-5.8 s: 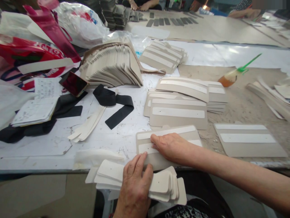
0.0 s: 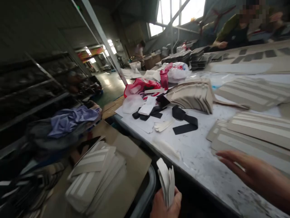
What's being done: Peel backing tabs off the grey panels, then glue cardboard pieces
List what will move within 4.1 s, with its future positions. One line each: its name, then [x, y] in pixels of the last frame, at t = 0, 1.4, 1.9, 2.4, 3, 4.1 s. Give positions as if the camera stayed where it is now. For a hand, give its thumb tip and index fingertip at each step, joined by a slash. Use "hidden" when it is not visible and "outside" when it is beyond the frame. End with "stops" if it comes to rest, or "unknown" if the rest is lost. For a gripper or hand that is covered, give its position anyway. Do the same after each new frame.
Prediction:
bundle of white strips: [167, 188] [135, 149] [162, 156] [226, 173] outside [232, 207]
grey rectangular panel: hidden hidden hidden [203, 149] [278, 202] [281, 213]
left hand: [177, 192]/[174, 195] [130, 153]/[134, 156] unknown

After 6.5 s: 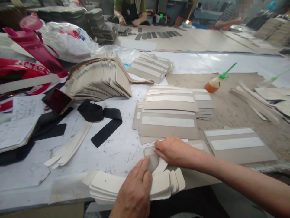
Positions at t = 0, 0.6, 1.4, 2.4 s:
left hand: [139, 188]/[151, 175] [141, 186]/[151, 175] [141, 185]/[150, 179] [141, 186]/[149, 181]
right hand: [156, 150]/[159, 153] [156, 150]/[158, 152] [157, 150]/[160, 151] [163, 154]/[159, 151]

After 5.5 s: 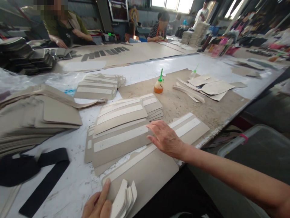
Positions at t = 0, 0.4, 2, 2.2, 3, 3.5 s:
wide white strip: hidden hidden outside outside [136, 198] [140, 177]
right hand: [148, 138]/[145, 128] [127, 150]/[121, 134] outside outside [122, 198]/[128, 197] [120, 190]/[127, 184]

